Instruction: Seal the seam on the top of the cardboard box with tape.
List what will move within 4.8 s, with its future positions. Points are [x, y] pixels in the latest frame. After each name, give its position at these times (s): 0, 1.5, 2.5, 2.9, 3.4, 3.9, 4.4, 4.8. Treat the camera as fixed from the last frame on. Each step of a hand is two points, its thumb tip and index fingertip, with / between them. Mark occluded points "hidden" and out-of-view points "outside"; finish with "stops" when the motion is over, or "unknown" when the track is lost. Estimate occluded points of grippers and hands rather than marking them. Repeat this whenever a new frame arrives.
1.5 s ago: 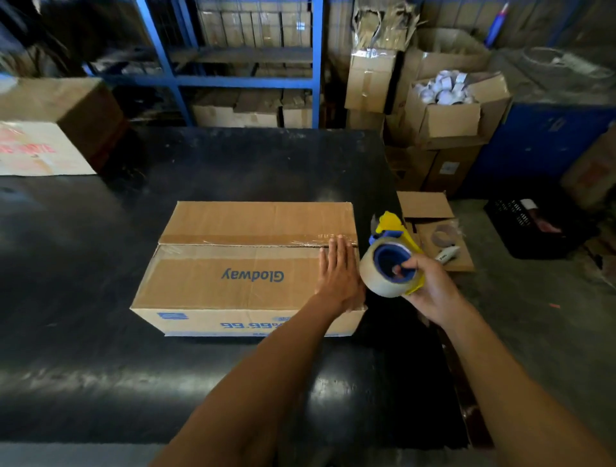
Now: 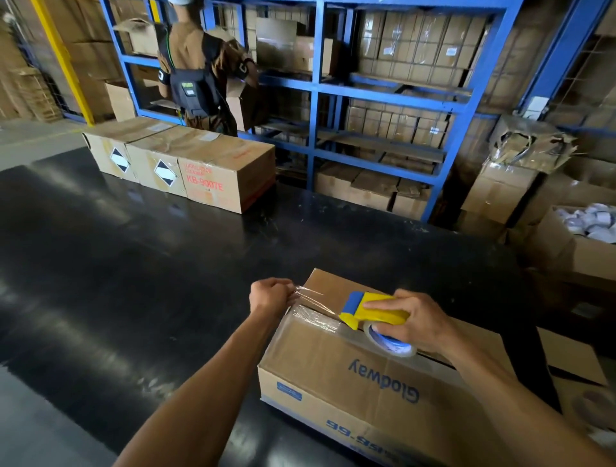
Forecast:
yellow and blue tape cutter with tape roll: [380, 321] [364, 326] [382, 333] [387, 336] [390, 337] [438, 357] [441, 361] [473, 373]
left hand: [289, 293]/[293, 289] [309, 311]/[304, 291] [324, 303]/[313, 281] [327, 303]/[312, 279] [356, 312]/[342, 289] [357, 315]/[343, 289] [396, 352]/[392, 323] [392, 350]/[390, 321]
right hand: [374, 327]/[367, 302] [359, 332]/[350, 314] [374, 341]/[363, 320] [380, 342]/[368, 323] [382, 341]/[369, 323] [428, 364]/[415, 343] [430, 364]/[416, 347] [464, 378]/[445, 354]

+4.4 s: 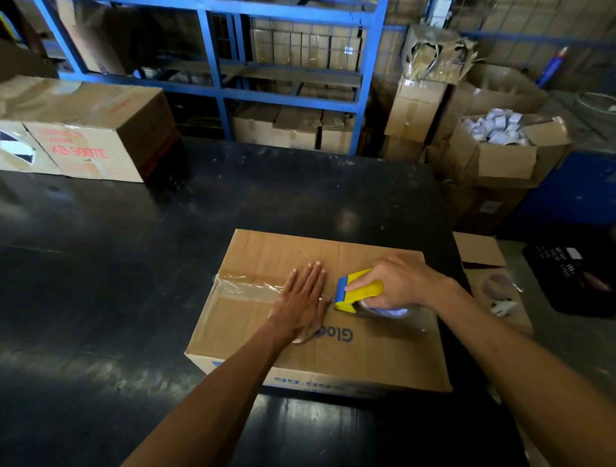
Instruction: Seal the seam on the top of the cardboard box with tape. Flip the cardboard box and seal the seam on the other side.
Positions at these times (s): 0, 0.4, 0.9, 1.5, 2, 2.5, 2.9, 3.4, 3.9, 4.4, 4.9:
Glodway cardboard box: [320, 313] [319, 314] [320, 319] [319, 320] [324, 320] [320, 318] [318, 318] [315, 316] [365, 322] [362, 327] [363, 329]
yellow and blue tape cutter with tape roll: [371, 294] [399, 298] [422, 302] [430, 305] [471, 310] [500, 314] [478, 319] [502, 302] [460, 292] [453, 338] [448, 421]
left hand: [329, 296]/[323, 268] [326, 294]/[321, 266] [396, 328]/[373, 284] [395, 330]/[376, 284] [445, 350]/[406, 291] [450, 352]/[411, 290] [449, 352]/[411, 290] [443, 309]/[393, 274] [393, 410]/[409, 343] [389, 424]/[407, 360] [320, 336]/[357, 358]
right hand: [360, 300]/[346, 286] [391, 304]/[373, 287] [408, 307]/[389, 291] [425, 311]/[402, 293] [463, 318]/[441, 301] [498, 323]/[472, 304] [481, 336]/[465, 326] [496, 305]/[485, 282] [458, 280]/[458, 257] [450, 326]/[453, 300] [452, 449]/[437, 390]

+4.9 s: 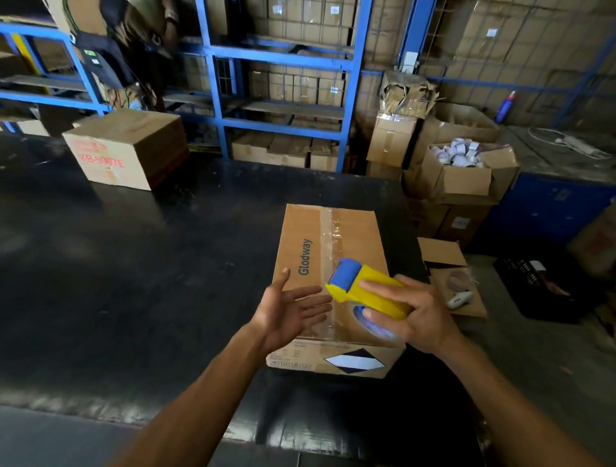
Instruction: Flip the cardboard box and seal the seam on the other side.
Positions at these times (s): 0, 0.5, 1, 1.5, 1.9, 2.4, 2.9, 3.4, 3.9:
yellow and blue tape cutter with tape roll: [368, 299] [337, 316] [334, 322] [349, 322] [344, 340] [340, 341] [337, 339] [340, 341] [381, 341]
left hand: [293, 270]/[321, 293] [306, 300]/[309, 303] [297, 298]/[302, 305] [261, 301]/[263, 299] [263, 327]/[266, 324] [266, 329]/[263, 324] [299, 341]/[312, 314] [295, 341]/[301, 310] [327, 346]/[333, 309]
right hand: [369, 313]/[362, 282] [339, 334]/[332, 304] [336, 340]/[330, 309] [351, 340]/[338, 309] [344, 359]/[330, 334] [339, 358]/[325, 335] [336, 358]/[324, 335] [340, 360]/[326, 338] [385, 367]/[368, 345]

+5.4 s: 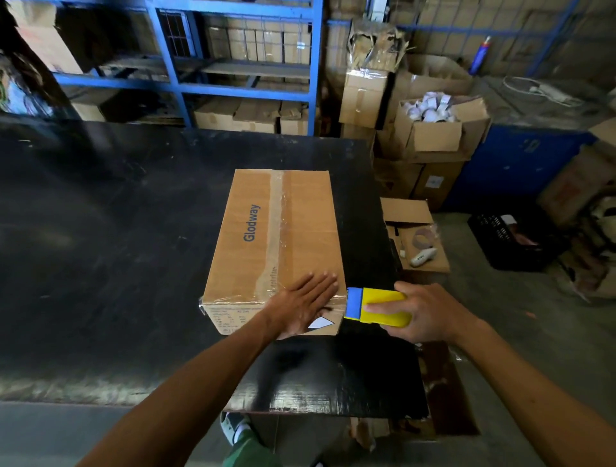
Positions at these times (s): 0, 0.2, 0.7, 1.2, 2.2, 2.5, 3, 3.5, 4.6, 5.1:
Glodway cardboard box: [276, 248] [278, 249] [277, 248] [275, 249] [282, 252] [263, 245] [265, 244] [292, 247] stops
yellow and blue tape cutter with tape roll: [379, 307] [387, 307] [371, 311] [388, 266] [360, 238] [366, 238] [354, 238] [329, 238] [339, 276] [321, 269]
left hand: [325, 309]/[331, 281] [324, 308]/[331, 281] [344, 309]/[337, 284] [344, 296]/[310, 256] [297, 303]/[306, 245] [239, 272]/[275, 240] [327, 302]/[310, 251] [256, 311]/[290, 268] [299, 239]/[317, 255] [284, 248]/[288, 252]
right hand: [384, 328]/[365, 305] [400, 330]/[376, 305] [382, 346]/[366, 324] [381, 285]/[381, 261] [353, 227]/[364, 209] [361, 230]/[371, 215] [349, 227]/[359, 212] [323, 228]/[332, 212] [340, 301]/[331, 269] [322, 288]/[317, 259]

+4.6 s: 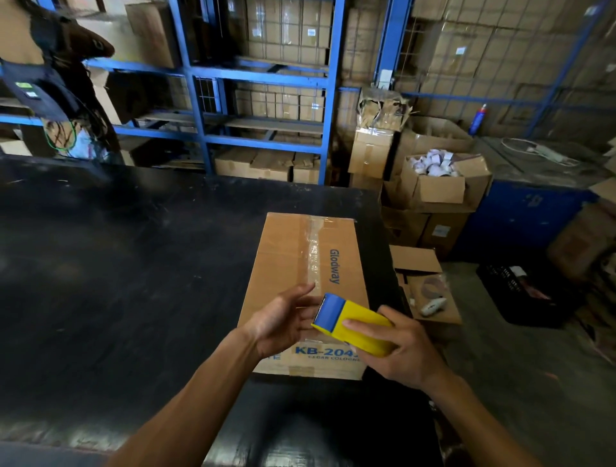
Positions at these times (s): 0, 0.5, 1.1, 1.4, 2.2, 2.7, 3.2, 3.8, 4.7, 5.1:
yellow and blue tape cutter with tape roll: [354, 324] [334, 318] [334, 324] [312, 338] [299, 332] [297, 329] [346, 336] [349, 334] [400, 340] [404, 341]
left hand: [316, 286]/[332, 302] [302, 293]/[305, 298] [249, 310]/[253, 306] [241, 330]/[241, 324] [246, 320]/[245, 295] [277, 341]/[281, 308] [273, 341]/[281, 309] [309, 340]/[315, 310] [333, 347]/[338, 310] [357, 345]/[362, 317]
right hand: [354, 350]/[347, 317] [339, 336]/[334, 306] [342, 345]/[328, 316] [322, 363]/[303, 342] [306, 350]/[291, 330] [302, 347]/[289, 326] [365, 373]/[346, 345] [354, 359]/[337, 337] [403, 360]/[384, 340] [408, 368]/[389, 344]

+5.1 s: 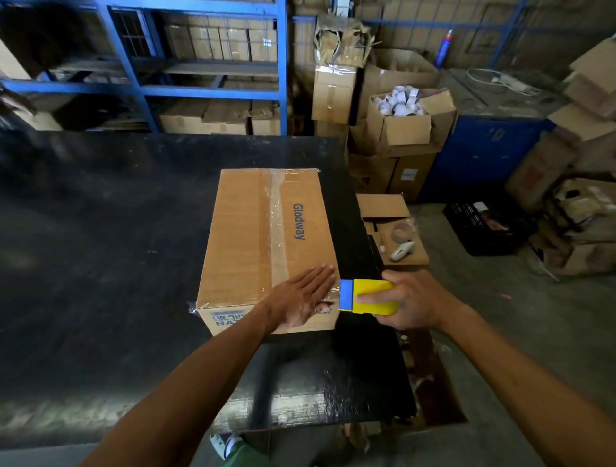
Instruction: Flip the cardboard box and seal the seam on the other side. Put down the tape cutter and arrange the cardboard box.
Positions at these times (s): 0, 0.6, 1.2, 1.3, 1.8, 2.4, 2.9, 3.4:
Glodway cardboard box: [268, 248] [271, 247] [270, 249] [269, 249] [273, 246] [254, 248] [239, 249] [244, 245]
yellow and blue tape cutter with tape roll: [369, 297] [373, 297] [383, 307] [376, 310] [373, 325] [368, 321] stops
left hand: [326, 303]/[330, 274] [325, 303]/[329, 274] [349, 290]/[347, 279] [347, 289]/[345, 273] [346, 280]/[312, 247] [297, 308]/[260, 262] [198, 313]/[195, 259] [203, 284]/[196, 244]
right hand: [376, 320]/[356, 299] [383, 329]/[364, 306] [376, 296]/[375, 282] [377, 301]/[379, 290] [372, 298]/[380, 294] [290, 267]/[295, 245] [260, 273]/[276, 245] [268, 277]/[286, 246]

